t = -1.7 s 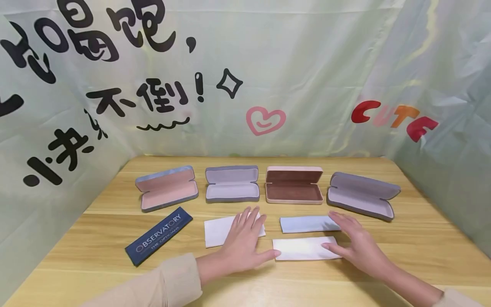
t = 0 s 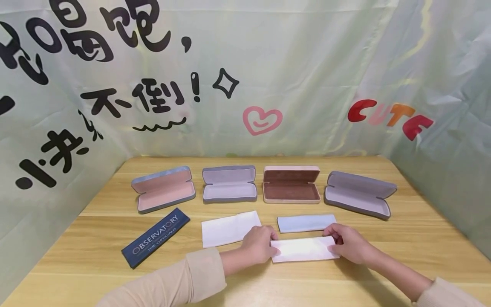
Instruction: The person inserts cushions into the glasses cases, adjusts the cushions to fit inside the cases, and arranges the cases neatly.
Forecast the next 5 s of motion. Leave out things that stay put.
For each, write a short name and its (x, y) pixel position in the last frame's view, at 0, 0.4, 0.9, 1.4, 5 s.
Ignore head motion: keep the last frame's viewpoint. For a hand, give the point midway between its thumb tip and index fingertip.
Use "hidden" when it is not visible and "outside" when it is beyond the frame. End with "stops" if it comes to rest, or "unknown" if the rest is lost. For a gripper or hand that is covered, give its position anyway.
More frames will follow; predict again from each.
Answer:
white folded cloth: (305, 249) (306, 251) (312, 238) (327, 218) hidden
left hand: (281, 250) (281, 249) (290, 234) (304, 212) unknown
right hand: (331, 245) (337, 249) (346, 238) (360, 222) unknown

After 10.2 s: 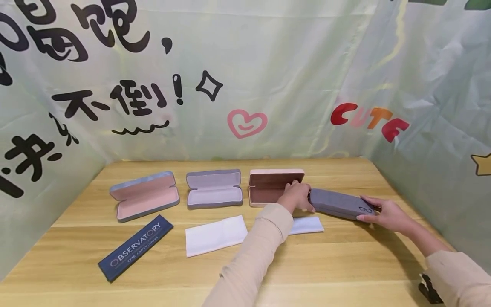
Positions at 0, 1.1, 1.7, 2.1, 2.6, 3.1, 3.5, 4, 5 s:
light blue folded cloth: (305, 225) (305, 225) (305, 225) (305, 225) (292, 225) (293, 226) (293, 226) (293, 226) (284, 200)
left hand: (320, 201) (301, 200) (286, 205) (279, 213) (275, 222) (275, 225) (274, 226) (273, 226) (264, 197)
right hand: (365, 208) (360, 202) (341, 200) (323, 211) (313, 219) (313, 220) (314, 224) (319, 227) (315, 202)

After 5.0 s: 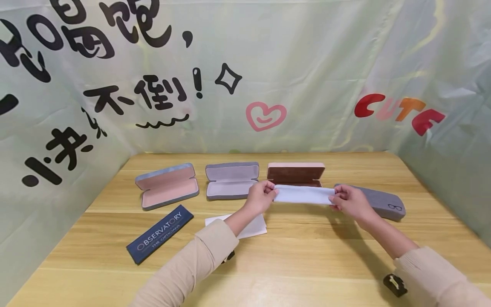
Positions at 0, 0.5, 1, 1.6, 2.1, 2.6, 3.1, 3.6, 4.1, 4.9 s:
light blue folded cloth: (304, 195) (296, 187) stops
left hand: (282, 192) (275, 184) stops
right hand: (335, 198) (327, 188) (325, 187) (324, 187) (325, 186) (334, 172) (328, 162) (325, 162) (322, 164) (317, 169)

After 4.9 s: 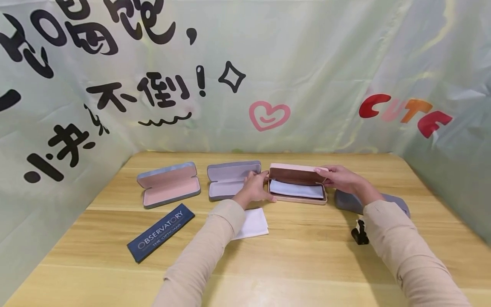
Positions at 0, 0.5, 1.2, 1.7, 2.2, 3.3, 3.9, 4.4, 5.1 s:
right hand: (320, 170) (319, 173) (319, 177) (319, 180) (319, 181) (319, 187) stops

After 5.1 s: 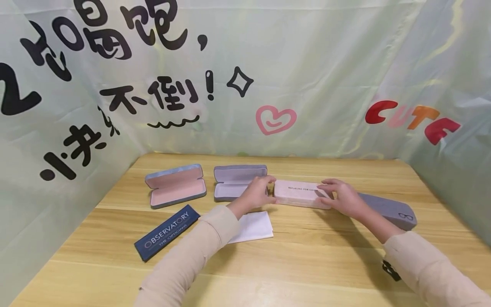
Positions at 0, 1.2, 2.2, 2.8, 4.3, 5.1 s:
wide white folded cloth: (251, 227) (251, 227) (239, 228) (241, 228) (239, 202) (239, 183)
left hand: (282, 191) (242, 208) (224, 221) (222, 225) (221, 197) (223, 179)
right hand: (323, 194) (290, 207) (268, 217) (271, 217) (271, 195) (271, 179)

